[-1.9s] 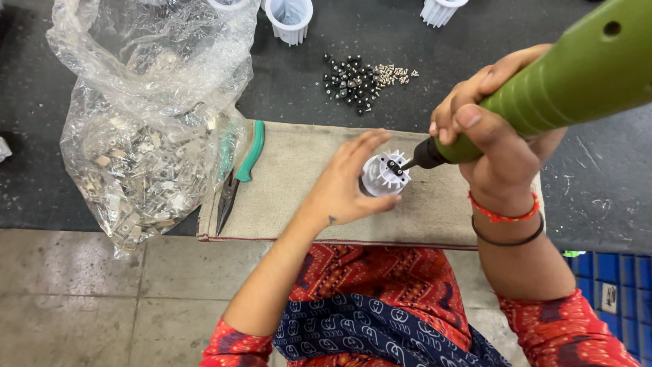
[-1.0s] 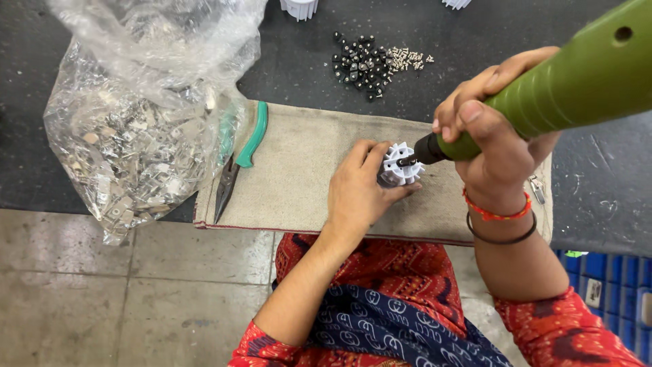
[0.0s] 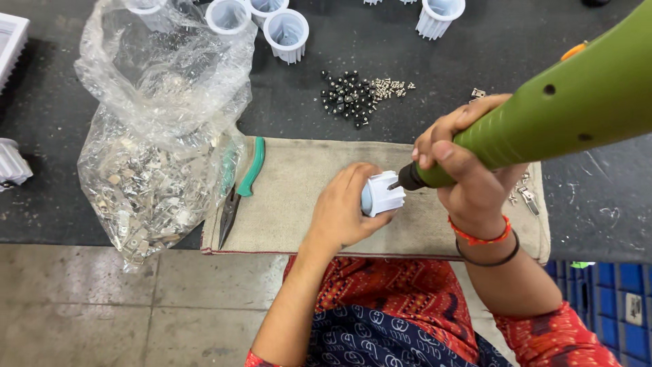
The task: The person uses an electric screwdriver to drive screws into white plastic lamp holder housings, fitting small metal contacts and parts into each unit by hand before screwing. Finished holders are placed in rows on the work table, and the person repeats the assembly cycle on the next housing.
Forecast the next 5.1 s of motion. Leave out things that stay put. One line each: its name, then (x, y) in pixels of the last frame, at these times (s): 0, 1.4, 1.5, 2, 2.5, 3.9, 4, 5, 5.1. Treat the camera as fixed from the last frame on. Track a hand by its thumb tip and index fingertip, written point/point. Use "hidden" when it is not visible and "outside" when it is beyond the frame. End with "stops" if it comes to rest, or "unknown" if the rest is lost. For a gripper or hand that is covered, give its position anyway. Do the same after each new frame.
green electric screwdriver: (535, 117) (547, 38) (544, 31) (434, 18) stops
white plastic lamp holder housing: (383, 194) (373, 189) (371, 189) stops
left hand: (390, 210)/(376, 171) (389, 202)/(358, 152) stops
right hand: (444, 144)/(466, 125) (531, 112)/(463, 74) (526, 81)/(465, 68) (374, 100)/(372, 73) (382, 112)/(386, 102) (365, 133)/(365, 126) (375, 129)/(377, 118) (429, 100)/(426, 91) (468, 95)/(464, 82)

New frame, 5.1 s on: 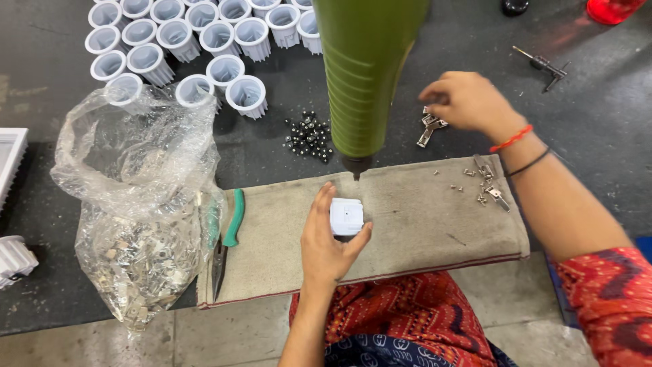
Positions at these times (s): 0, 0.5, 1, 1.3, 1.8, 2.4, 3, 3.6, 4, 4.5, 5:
white plastic lamp holder housing: (346, 217) (347, 212) (349, 214) (351, 214) (347, 216) (348, 215) (331, 219) (348, 209) (348, 211) (352, 208) (355, 206)
small metal contact clip: hidden (418, 171) (397, 184) (369, 203) (348, 209) (351, 209) (331, 221) (354, 211) (353, 206) (352, 199) (354, 200)
small silver screw: hidden hidden hidden hidden hidden hidden hidden (359, 183) (351, 204) stops
left hand: (367, 225)/(331, 187) (364, 222)/(326, 181) (368, 223)/(330, 183) (369, 224)/(330, 184) (366, 227)/(334, 181) (364, 220)/(340, 183) (344, 227)/(331, 196) (358, 218)/(342, 183) (365, 218)/(347, 178) (370, 218)/(350, 176) (372, 217)/(351, 175)
right hand: (427, 112)/(420, 101) (435, 164)/(417, 164) (402, 193)/(403, 185) (378, 209)/(377, 194) (359, 223)/(357, 208) (365, 216)/(363, 206) (353, 159)/(349, 157) (367, 188)/(364, 179) (363, 210)/(356, 201) (370, 211)/(358, 205) (368, 208)/(358, 199)

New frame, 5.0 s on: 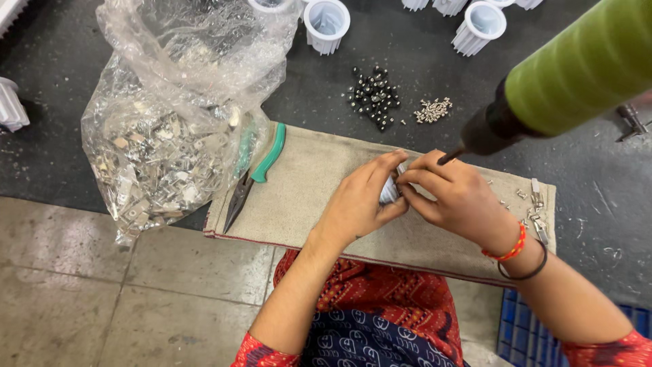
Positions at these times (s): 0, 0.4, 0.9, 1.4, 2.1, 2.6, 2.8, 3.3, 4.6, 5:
green electric screwdriver: (570, 82) (570, 82) (570, 82) (570, 82) (543, 152) (534, 159) (539, 171) (535, 191) (562, 142) (542, 148)
white plastic lamp holder housing: (392, 187) (394, 185) (394, 185) (398, 184) (398, 188) (400, 187) (403, 190) (409, 195) (382, 198) (382, 201)
small metal contact clip: (396, 180) (398, 182) (400, 183) (401, 184) (403, 188) (404, 189) (407, 190) (409, 198) hidden hidden
small silver screw: (397, 182) (399, 183) (400, 184) (402, 186) (403, 187) (405, 187) (408, 187) (412, 196) hidden hidden
left hand: (405, 203)/(401, 153) (406, 201)/(403, 152) (406, 202)/(403, 151) (410, 196)/(400, 151) (412, 196)/(403, 152) (413, 197)/(405, 153) (416, 199)/(407, 154) (421, 204)/(409, 163) (393, 209)/(378, 174) (393, 217)/(371, 168)
right hand: (408, 194)/(403, 180) (412, 198)/(404, 186) (414, 201)/(405, 189) (535, 123)/(527, 101) (506, 140)/(527, 124) (508, 143)/(532, 130) (510, 151)/(533, 137) (519, 187)/(537, 169) (463, 156)/(485, 143) (456, 166)/(476, 148)

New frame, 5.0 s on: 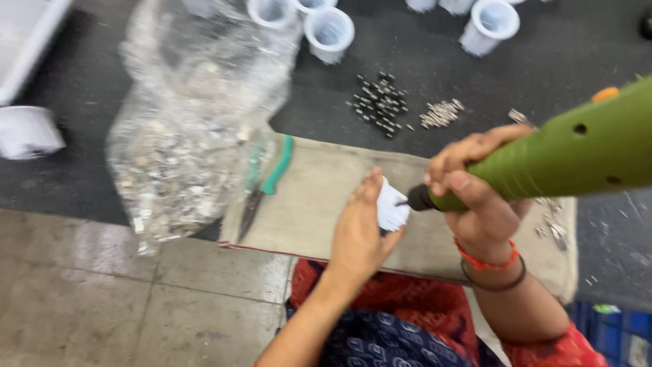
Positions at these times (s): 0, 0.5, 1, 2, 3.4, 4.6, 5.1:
green electric screwdriver: (545, 158) (526, 117) (527, 45) stops
white plastic lamp holder housing: (391, 206) (399, 188) (386, 196) (386, 196) (391, 198) stops
small metal contact clip: (504, 143) (504, 143) (504, 143) (391, 186) (393, 197) stops
left hand: (403, 221)/(379, 174) (412, 204)/(398, 158) (398, 207)/(378, 162) (398, 209)/(380, 160) (402, 205)/(395, 168) stops
right hand: (462, 173)/(482, 155) (473, 137)/(485, 108) (588, 114)/(557, 100) (403, 204)/(410, 194) (421, 135)/(405, 122) (412, 127)/(410, 125) (419, 130)/(411, 125)

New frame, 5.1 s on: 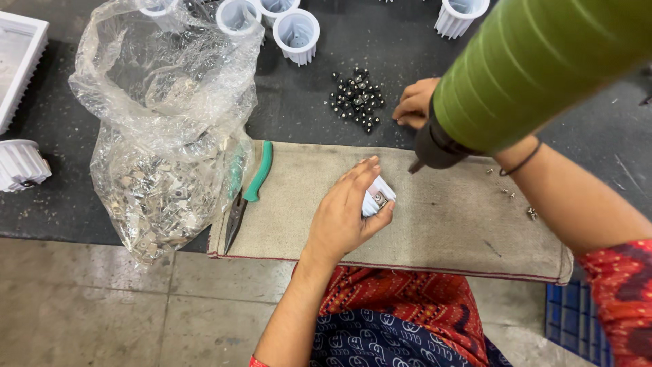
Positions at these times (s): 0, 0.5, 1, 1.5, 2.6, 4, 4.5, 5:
green electric screwdriver: (525, 71) (525, 71) (525, 71) (525, 71) (545, 127) (550, 185) (549, 153) outside
white plastic lamp holder housing: (377, 197) (375, 198) (380, 196) (382, 192) (387, 191) (395, 194) (394, 196) (384, 190)
small metal contact clip: (378, 198) (383, 198) (384, 189) hidden (389, 192) (394, 195) (395, 197) (385, 191)
small silver screw: hidden (380, 192) (384, 191) (385, 188) (393, 189) (399, 194) (399, 196) (387, 191)
left hand: (391, 203)/(376, 166) (393, 206)/(379, 167) (397, 207)/(384, 163) (400, 203)/(383, 160) (403, 198)/(385, 159) (409, 201)/(391, 162) (408, 205)/(391, 164) (398, 196)/(379, 159)
right hand: (405, 121)/(396, 117) (390, 201)/(385, 190) (403, 208)/(388, 196) (411, 203)/(389, 194) (500, 120)/(524, 103) (482, 176)/(518, 150) (535, 189)/(518, 108) outside

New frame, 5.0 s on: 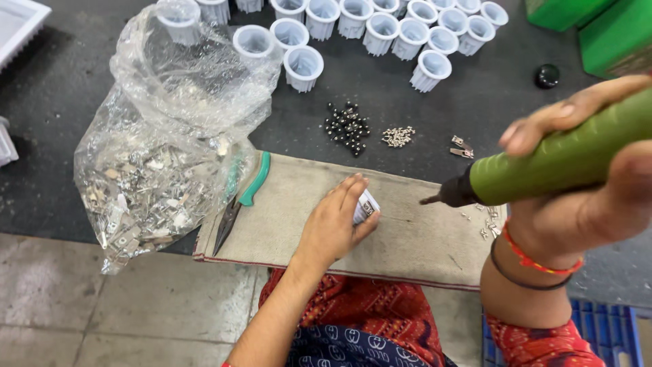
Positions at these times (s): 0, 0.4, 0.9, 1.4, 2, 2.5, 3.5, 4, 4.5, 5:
green electric screwdriver: (565, 158) (595, 154) (511, 163) (492, 176) (525, 127) (460, 90) stops
white plastic lamp holder housing: (365, 208) (362, 207) (363, 206) (364, 206) (360, 205) (351, 204) (355, 225) (365, 263) (369, 272) (378, 264)
small metal contact clip: (367, 208) (365, 206) (366, 206) (366, 206) (364, 206) (360, 199) (412, 209) stops
metal T-handle tap wrench: (555, 135) (555, 135) (555, 135) (555, 135) (555, 135) (555, 135) (533, 139) (444, 271) (438, 301) (446, 301)
left hand: (376, 215)/(363, 180) (374, 213)/(361, 179) (376, 214)/(362, 178) (377, 214)/(362, 179) (373, 212)/(359, 176) (365, 219)/(351, 170) (362, 240)/(357, 198) (382, 283)/(365, 228) (379, 291)/(376, 234) (386, 283)/(387, 239)
right hand: outside/(594, 119) outside/(613, 118) (602, 204)/(513, 136) (587, 212)/(503, 144) (456, 153)/(481, 119) (358, 210)/(370, 191) (523, 143)/(527, 131) (467, 271)/(425, 250) (418, 305)/(414, 284) (422, 301)/(416, 285)

